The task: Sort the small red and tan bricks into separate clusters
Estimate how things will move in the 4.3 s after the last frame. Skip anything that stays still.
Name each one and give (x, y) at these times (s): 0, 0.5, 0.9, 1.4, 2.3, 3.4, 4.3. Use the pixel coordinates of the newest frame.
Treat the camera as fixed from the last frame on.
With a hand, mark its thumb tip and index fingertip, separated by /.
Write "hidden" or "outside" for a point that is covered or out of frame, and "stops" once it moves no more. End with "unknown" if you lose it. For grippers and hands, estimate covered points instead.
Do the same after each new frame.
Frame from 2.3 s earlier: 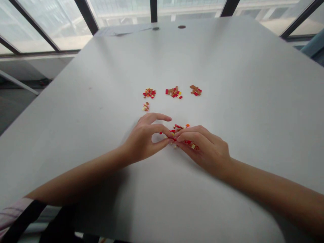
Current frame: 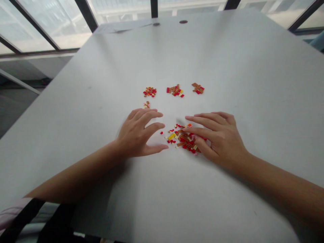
left hand: (167, 145)/(163, 128) (166, 144)/(163, 132) (166, 145)/(162, 133) (166, 146)/(167, 132) (167, 166)/(175, 135) (165, 172)/(177, 139) (165, 170)/(179, 142)
right hand: (195, 134)/(183, 131) (196, 135)/(185, 134) (195, 132)/(184, 129) (196, 129)/(187, 126) (195, 137)/(183, 137) (198, 135)/(186, 139) (200, 142)/(189, 146)

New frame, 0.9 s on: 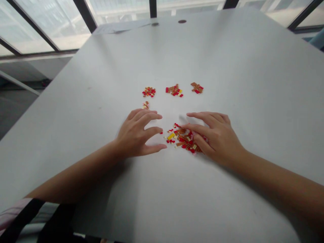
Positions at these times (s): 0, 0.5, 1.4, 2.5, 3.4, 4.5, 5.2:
left hand: (165, 144)/(161, 133) (165, 145)/(166, 131) (166, 165)/(174, 134) (164, 171)/(175, 138) (164, 169)/(178, 142) (164, 168)/(175, 141) (165, 166)/(175, 140)
right hand: (193, 131)/(182, 128) (194, 128)/(186, 125) (193, 136)/(182, 136) (196, 134)/(184, 138) (198, 141)/(188, 145) (202, 136)/(195, 145) (205, 124)/(192, 126)

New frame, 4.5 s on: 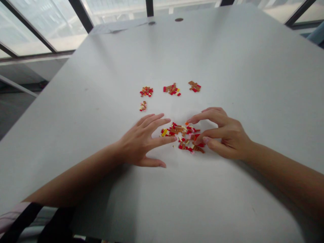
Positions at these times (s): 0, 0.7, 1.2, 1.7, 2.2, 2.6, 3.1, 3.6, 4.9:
right hand: (203, 134)/(197, 143) (206, 121)/(193, 124) (204, 125)/(192, 127) (204, 120)/(193, 124) (201, 128)/(189, 128) (202, 128)/(191, 129) (203, 124)/(196, 129) (203, 123)/(197, 130) (202, 128)/(197, 135)

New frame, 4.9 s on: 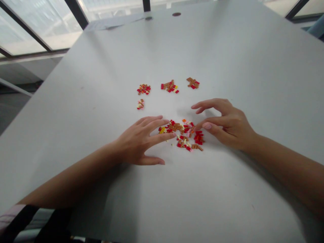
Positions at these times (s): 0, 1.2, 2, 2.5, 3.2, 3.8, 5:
tiny pale brick: hidden hidden (183, 137) (174, 137) (139, 108) (140, 108) hidden
left hand: (164, 162)/(174, 136) (164, 163)/(174, 136) (167, 141)/(168, 135) (172, 135)/(170, 135) (138, 107)/(134, 107) (138, 109)/(137, 110) (171, 139)/(173, 142)
right hand: (201, 124)/(195, 131) (202, 136)/(199, 137) (187, 134)/(184, 136) (178, 136)/(175, 135) (189, 143)/(187, 147) (189, 142)/(185, 146) (178, 139)/(175, 139)

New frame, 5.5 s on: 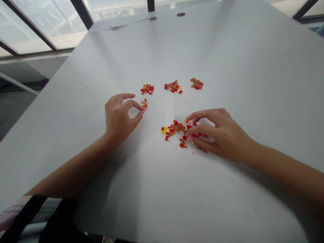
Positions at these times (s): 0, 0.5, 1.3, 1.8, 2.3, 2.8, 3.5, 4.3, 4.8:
tiny red brick: hidden hidden (178, 134) (148, 109) (143, 106) hidden hidden hidden hidden
tiny red brick: hidden hidden hidden hidden hidden hidden (178, 136) (148, 110) hidden
left hand: (141, 110)/(140, 110) (143, 110)/(143, 108) (173, 133)/(174, 133) (145, 110)/(145, 110) (140, 107)/(140, 106) (156, 120)/(156, 120) (175, 133)/(176, 133) (146, 110)/(146, 110) (144, 108)/(146, 105)
right hand: (190, 135)/(188, 135) (190, 140)/(188, 143) (182, 130)/(181, 132) (190, 129)/(189, 129) (191, 132)/(190, 131) (189, 139)/(187, 139) (181, 132)/(182, 132) (194, 123)/(194, 123) (175, 163)/(161, 152)

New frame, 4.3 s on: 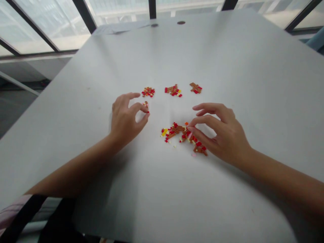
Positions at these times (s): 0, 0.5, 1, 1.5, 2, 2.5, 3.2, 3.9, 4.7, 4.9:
large pile of mixed small bricks: (184, 136) (180, 133) (166, 140) (164, 148) (179, 142) (177, 135) (177, 129) (178, 131) stops
left hand: (146, 113)/(146, 113) (145, 111)/(146, 108) (144, 120)/(146, 119) (142, 133)/(144, 134) (155, 148)/(152, 144) (165, 149)/(170, 129) (163, 142)/(171, 134) (165, 142)/(166, 137) (162, 138)/(163, 140) (162, 139)/(167, 137)
right hand: (191, 127)/(191, 126) (173, 165)/(160, 154) (164, 154)/(150, 145) (167, 151)/(152, 145) (191, 129)/(180, 124) (189, 141)/(177, 129) (189, 133)/(179, 127) (190, 133)/(180, 126) (194, 128)/(185, 123) (194, 128)/(186, 123)

